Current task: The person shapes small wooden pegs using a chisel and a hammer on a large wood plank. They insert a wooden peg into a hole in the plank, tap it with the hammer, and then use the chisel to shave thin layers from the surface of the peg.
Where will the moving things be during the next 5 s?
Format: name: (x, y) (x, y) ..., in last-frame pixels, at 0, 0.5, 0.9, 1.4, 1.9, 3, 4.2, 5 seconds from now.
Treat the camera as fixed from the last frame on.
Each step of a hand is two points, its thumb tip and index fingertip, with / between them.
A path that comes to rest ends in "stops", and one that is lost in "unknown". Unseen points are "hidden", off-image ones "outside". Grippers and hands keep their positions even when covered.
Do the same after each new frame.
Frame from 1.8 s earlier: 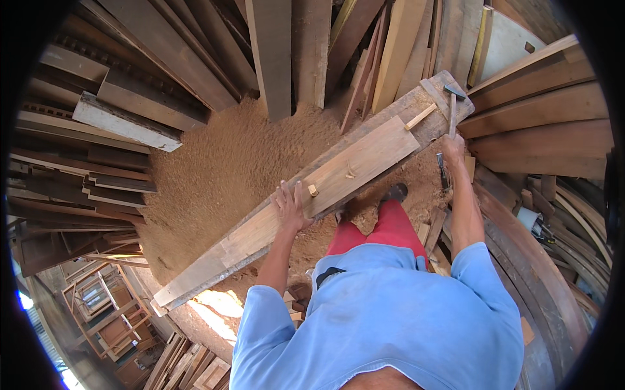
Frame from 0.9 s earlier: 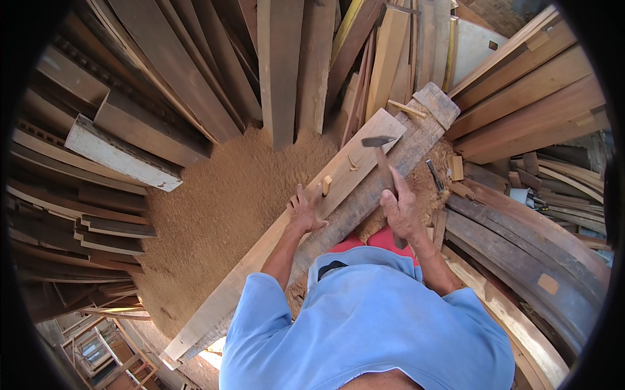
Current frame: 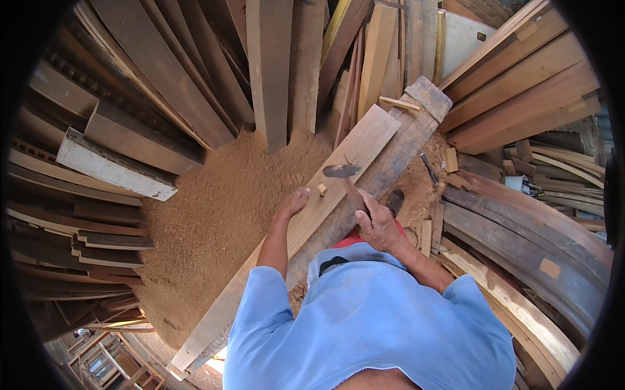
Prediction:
wooden-handled hammer: (353, 193) (342, 200) (332, 199) (330, 224) (338, 188) (371, 188) (371, 203) (362, 183)
tapered wooden peg: (321, 190) (321, 190) (321, 190) (321, 190) (321, 190) (347, 208) (352, 213) (333, 191)
left hand: (309, 190)/(304, 186) (308, 180)/(306, 189) (304, 180)/(305, 187) (309, 179)/(308, 187) (320, 193)/(299, 179) (324, 213)/(304, 193) (327, 219)/(320, 195) (311, 197)/(307, 190)
right hand: (358, 212)/(359, 190) (353, 215)/(356, 205) (345, 216)/(349, 208) (343, 230)/(346, 222) (344, 206)/(348, 195) (363, 205)/(375, 206) (364, 225)/(372, 220) (358, 194)/(361, 197)

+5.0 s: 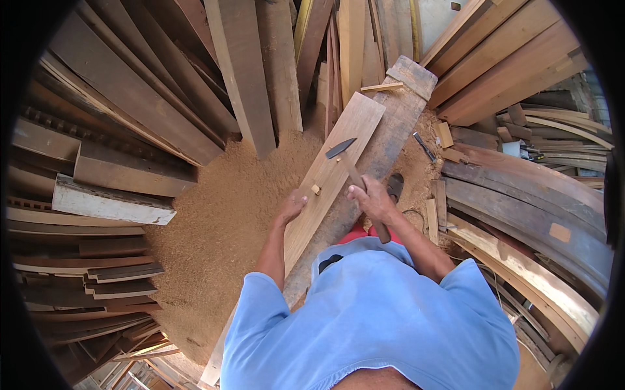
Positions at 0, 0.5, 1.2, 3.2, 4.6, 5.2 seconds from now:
wooden-handled hammer: (354, 176) (374, 178) (364, 192) (360, 175) (370, 182) (382, 171)
tapered wooden peg: (315, 190) (315, 190) (339, 198) hidden (326, 179) (354, 206)
long wooden plank with hole: (306, 214) (318, 215) (321, 227) stops
left hand: (307, 198)/(302, 191) (319, 210)/(309, 199) (332, 205)/(326, 194) (340, 193)/(333, 186) (307, 156)/(304, 157) (344, 192)/(335, 185)
right hand: (352, 189)/(356, 191) (372, 189)/(372, 193) (367, 202)/(362, 204) (314, 192)/(317, 186) (376, 201)/(382, 195) (368, 193)/(371, 193)

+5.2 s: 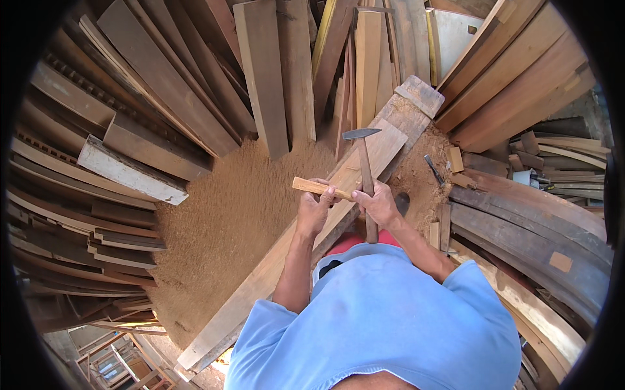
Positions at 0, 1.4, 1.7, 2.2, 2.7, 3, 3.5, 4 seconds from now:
wooden-handled hammer: (366, 172) (374, 183) (370, 188) (386, 171) (375, 176) stops
tapered wooden peg: (323, 189) (336, 189) (336, 190) (320, 198) (319, 186) (331, 186) (325, 186) (332, 199)
left hand: (333, 189)/(326, 183) (335, 201)/(335, 190) (331, 202)/(333, 196) (326, 206)/(327, 202) (330, 191)/(329, 180) (347, 191)/(346, 180) (338, 193)/(336, 179) (342, 205)/(343, 189)
right hand: (354, 192)/(357, 194) (379, 200)/(377, 185) (377, 204)/(377, 189) (386, 192)/(395, 173) (366, 187)/(355, 193) (374, 179)/(366, 189) (359, 191)/(353, 195) (371, 186)/(362, 189)

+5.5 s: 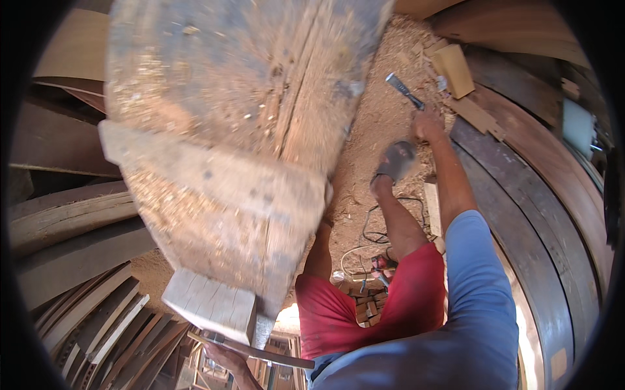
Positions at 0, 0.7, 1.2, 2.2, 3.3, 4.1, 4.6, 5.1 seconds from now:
chisel with dark handle: (407, 94) (419, 221) outside outside outside outside outside outside
tapered wooden peg: hidden (221, 328) outside outside outside outside outside outside
left hand: (206, 342)/(208, 332) (212, 328)/(223, 320) outside outside outside outside outside outside
right hand: (418, 119)/(419, 114) (410, 219)/(412, 210) outside outside outside outside outside outside

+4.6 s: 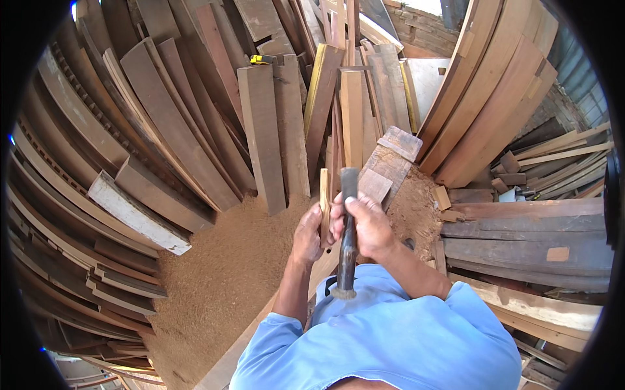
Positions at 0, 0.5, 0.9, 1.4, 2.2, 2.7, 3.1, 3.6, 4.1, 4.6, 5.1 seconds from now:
chisel with dark handle: (349, 232) (335, 265) (350, 252) (326, 262) (370, 225) (363, 236) (360, 246) (368, 234) (348, 242) (344, 246) (361, 239)
tapered wooden peg: (324, 207) (315, 191) (311, 186) (306, 181) (324, 230) (313, 217) (315, 223) (329, 234) (330, 239) (324, 244) (323, 249)
left hand: (315, 204)/(336, 206) (308, 210)/(319, 212) (332, 230)/(338, 233) (298, 201)/(314, 198) (315, 242)/(326, 243) (298, 229)/(296, 216) (318, 227)/(316, 216) (330, 243)/(329, 238) (325, 249)/(327, 248) (324, 251)/(325, 250) (328, 257)/(327, 248)
right hand: (349, 197)/(340, 199) (323, 235)/(318, 243) (349, 225)/(342, 235) (313, 226)/(308, 234) (349, 203)/(348, 205) (352, 211)/(353, 222) (350, 229)/(346, 232) (361, 234)/(361, 226) (346, 242)/(346, 232) (344, 249)/(347, 248) (360, 241)/(362, 244)

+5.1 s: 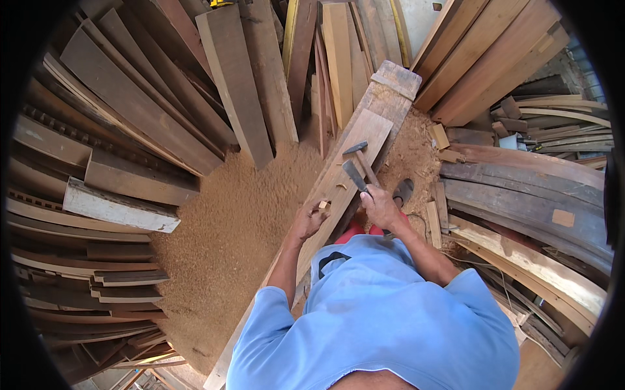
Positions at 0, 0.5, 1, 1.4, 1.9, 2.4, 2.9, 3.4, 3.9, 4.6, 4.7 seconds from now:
wooden-handled hammer: (368, 172) (368, 172) (368, 172) (368, 172) (343, 162) (343, 156) (308, 179) (306, 190) (332, 171) (358, 179) (358, 178)
chisel with dark handle: (365, 193) (386, 154) (392, 101) stops
tapered wooden peg: (323, 206) (324, 205) (324, 205) (324, 205) (324, 205) (304, 193) (300, 196) (304, 191) (303, 191) (307, 176) (308, 175)
long wooden plank with hole: (312, 234) (307, 226) (305, 237) (302, 241) (289, 231) (296, 227) stops
left hand: (328, 212)/(326, 201) (332, 239)/(310, 204) (331, 241)/(311, 207) (335, 236)/(312, 200) (320, 227)/(301, 191) (305, 200)/(309, 192) (308, 197)/(309, 193) (308, 194)/(310, 191) (311, 197)/(311, 186) (308, 180)/(314, 184) (307, 176)/(314, 180)
right hand: (364, 194)/(367, 196) (382, 154)/(387, 145) (394, 115)/(397, 102) (383, 165)/(397, 155) (346, 169)/(353, 167) (351, 167)/(354, 163) (334, 190)/(331, 175) (328, 200)/(331, 189) (342, 185)/(347, 180) (350, 175)/(355, 150) (349, 171)/(354, 147)

